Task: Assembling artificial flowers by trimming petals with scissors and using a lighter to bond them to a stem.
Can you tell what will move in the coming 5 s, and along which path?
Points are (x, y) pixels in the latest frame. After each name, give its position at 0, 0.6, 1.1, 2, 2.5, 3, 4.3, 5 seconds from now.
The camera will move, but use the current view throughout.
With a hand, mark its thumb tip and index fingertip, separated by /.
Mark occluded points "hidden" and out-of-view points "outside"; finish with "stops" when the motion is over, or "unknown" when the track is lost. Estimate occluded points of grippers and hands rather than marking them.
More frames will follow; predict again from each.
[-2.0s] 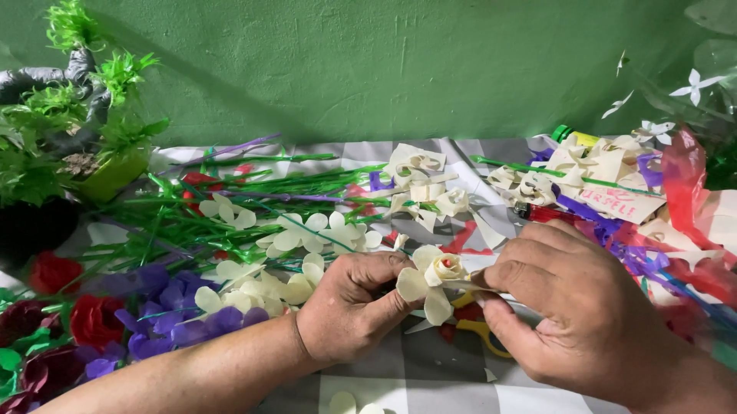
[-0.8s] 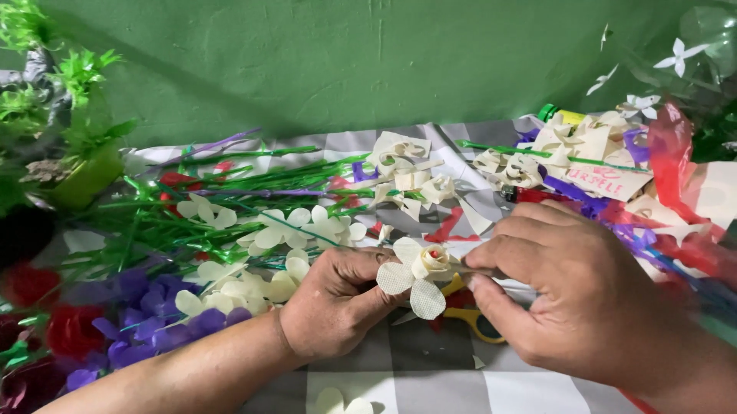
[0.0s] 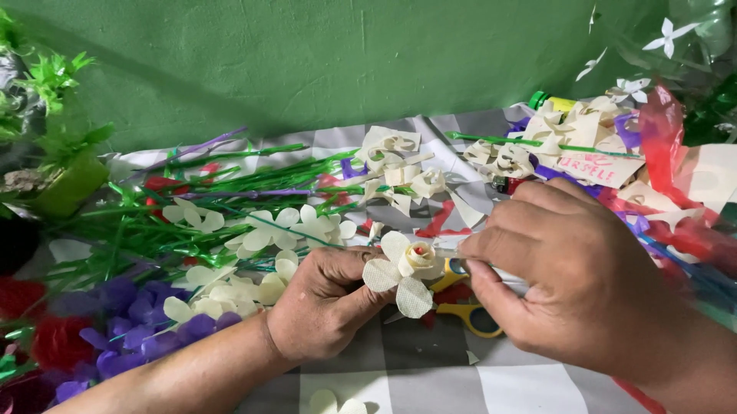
cream artificial rose on a stem: (412, 266) (401, 255) (406, 255) (408, 259) (411, 267) (409, 275) (390, 245) (391, 246)
translucent glue stick: (461, 254) (489, 205) (458, 239) (461, 243) (461, 246) (460, 258) (448, 217) (437, 230)
left hand: (397, 278)/(408, 300) (388, 272)/(403, 285) (393, 268)/(395, 288) (395, 273)/(406, 279) (398, 283)/(416, 280) (398, 293)/(415, 281) (384, 264)/(400, 248) (385, 265)/(403, 248)
right hand: (475, 253)/(468, 261) (474, 235)/(459, 230) (431, 283)/(429, 277) (456, 286)/(419, 258) (418, 284)/(426, 285) (413, 287)/(410, 283) (463, 233)/(440, 230) (448, 248)/(449, 255)

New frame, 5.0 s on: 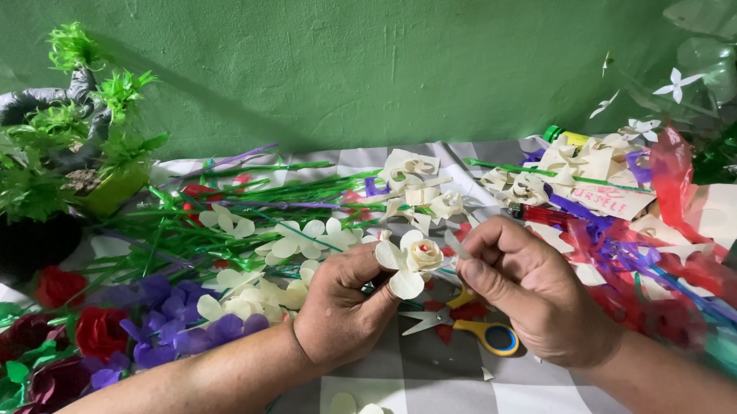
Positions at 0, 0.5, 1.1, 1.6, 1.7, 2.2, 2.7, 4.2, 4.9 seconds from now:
cream artificial rose on a stem: (416, 260) (414, 256) (411, 253) (412, 254) (411, 254) (408, 257) (418, 290) (418, 283) (438, 314)
translucent glue stick: (458, 248) (474, 246) (466, 237) (460, 254) (472, 281) (481, 260) (448, 255) hidden (465, 251)
red lighter: (542, 215) (542, 215) (542, 215) (542, 215) (542, 215) (542, 215) (542, 215) (537, 200) (489, 251)
left hand: (411, 277)/(426, 263) (410, 276)/(423, 261) (408, 269)/(424, 263) (409, 271)/(424, 259) (411, 273)/(422, 265) (407, 277)/(421, 269) (415, 307)/(433, 300) (417, 297)/(437, 292) (422, 321)/(436, 313)
right hand: (468, 265)/(468, 272) (480, 269)/(461, 268) (487, 253)/(467, 242) (476, 267)/(458, 275) (481, 271)/(464, 298) (494, 251)/(490, 270) (443, 272)/(434, 283) (544, 193)/(514, 202) (483, 235)/(481, 272)

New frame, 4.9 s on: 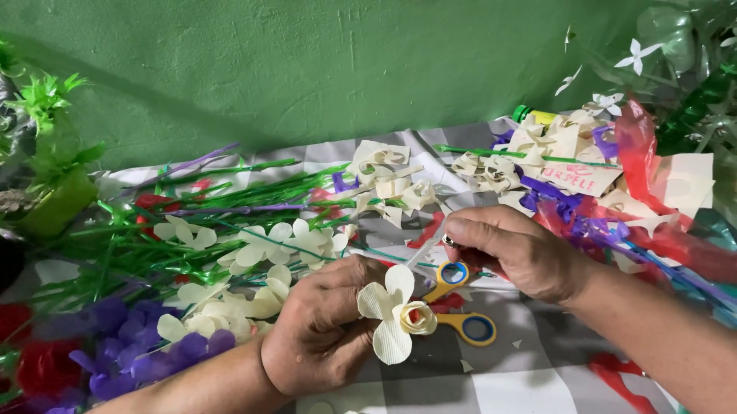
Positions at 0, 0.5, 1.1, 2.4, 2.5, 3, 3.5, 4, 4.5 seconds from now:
cream artificial rose on a stem: (403, 316) (405, 316) (404, 313) (392, 290) (393, 290) (375, 239) (384, 246) (388, 251) (392, 253)
translucent glue stick: (427, 246) (426, 252) (425, 253) (414, 237) (421, 239) (435, 262) (418, 272) stops
red lighter: (457, 241) (452, 250) (452, 248) (494, 188) stops
left hand: (386, 326)/(402, 314) (389, 326)/(408, 317) (387, 325)/(408, 314) (382, 312)/(404, 292) (382, 310)/(402, 298) (361, 249)/(363, 272) (371, 256)/(384, 257) (372, 258)/(382, 269) (374, 258)/(382, 280)
right hand: (451, 225)/(453, 263) (455, 230)/(442, 260) (452, 225)/(444, 262) (405, 268)/(391, 271) (409, 271)/(395, 265) (449, 275)/(451, 258) (424, 279)/(427, 267) (420, 282)/(421, 274) (422, 278)/(428, 281)

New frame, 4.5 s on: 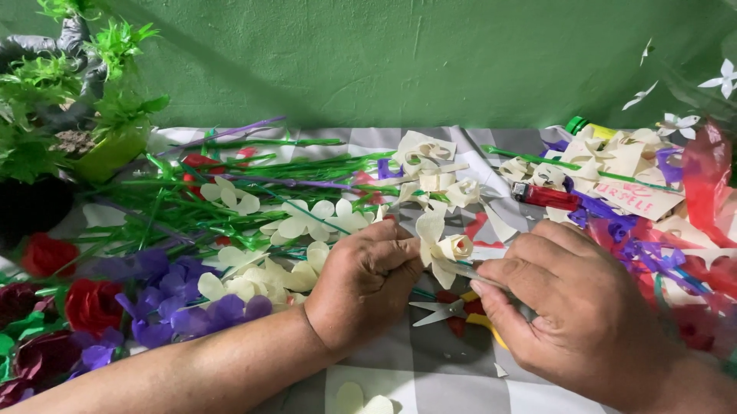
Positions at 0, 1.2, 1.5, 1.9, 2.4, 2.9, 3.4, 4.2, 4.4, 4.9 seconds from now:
translucent glue stick: (472, 275) (478, 282) (477, 285) (474, 289) (499, 296) (482, 274) (492, 282) (482, 266) (467, 283) (521, 259)
left hand: (426, 250)/(431, 273) (427, 258)/(430, 268) (436, 264)/(444, 264) (431, 261)/(436, 271) (437, 261)/(419, 280) (433, 260)/(438, 265) (433, 260)/(437, 261) (432, 258)/(439, 270) (426, 256)/(430, 270) (427, 257)/(430, 261)
right hand: (479, 277)/(486, 281) (476, 289)/(479, 285) (472, 284)/(481, 286) (472, 286)/(478, 288) (483, 292)/(489, 291) (505, 279)/(492, 286) (476, 304)/(494, 299) (489, 283)/(492, 284) (488, 290)/(476, 294) (477, 300)/(524, 295)

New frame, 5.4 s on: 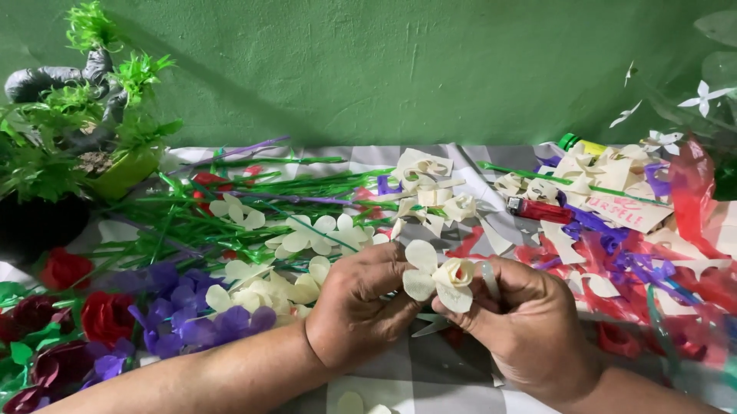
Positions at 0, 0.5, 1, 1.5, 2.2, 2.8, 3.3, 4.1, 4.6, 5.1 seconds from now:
cream artificial rose on a stem: (446, 276) (453, 285) (450, 285) (448, 285) (447, 281) (442, 264) (429, 248) (419, 227) (448, 278) (448, 259)
translucent glue stick: (489, 279) (497, 282) (502, 284) (501, 282) (500, 277) (496, 258) (477, 242) (548, 221) (509, 239) (488, 245)
left hand: (430, 289)/(440, 277) (419, 287)/(434, 293) (425, 292)/(442, 291) (437, 297)/(440, 292) (440, 297)/(441, 290) (418, 280)/(440, 270) (425, 269)/(430, 250) (411, 248)/(399, 271) (429, 281)/(422, 293) (407, 278)/(401, 295)
right hand: (441, 309)/(439, 281) (447, 305)/(457, 308) (452, 310)/(449, 289) (446, 307)/(445, 284) (448, 304)/(443, 268) (457, 290)/(455, 279) (494, 254)/(473, 279) (557, 235)/(541, 243) (514, 236)/(505, 255) (451, 295)/(460, 260)

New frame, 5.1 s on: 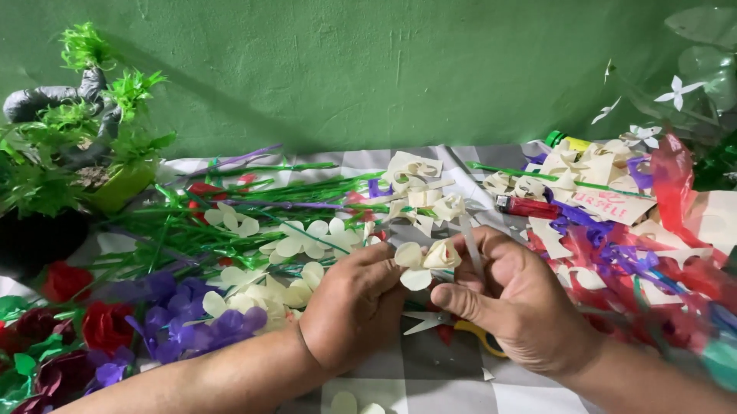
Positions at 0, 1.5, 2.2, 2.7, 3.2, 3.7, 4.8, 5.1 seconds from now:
cream artificial rose on a stem: (433, 260) (442, 281) (424, 264) (417, 267) (421, 289) (423, 293) (414, 286) (413, 285)
translucent glue stick: (471, 245) (467, 258) (462, 262) (462, 242) (444, 257) (443, 260) (451, 261) (455, 254)
red lighter: (529, 207) (529, 207) (529, 207) (529, 207) (529, 207) (529, 207) (535, 185) (492, 220)
left hand: (395, 280)/(388, 297) (414, 297)/(418, 300) (407, 267)/(388, 292) (413, 270)/(392, 293) (420, 289)/(437, 299) (421, 295)/(433, 301) (412, 292)/(437, 295) (412, 294)/(434, 300)
right hand: (436, 295)/(445, 260) (445, 301)/(441, 282) (435, 289)/(449, 298) (467, 266)/(451, 265) (442, 272)/(437, 276) (433, 284)/(431, 285) (549, 190)/(548, 199) (498, 231)/(478, 220)

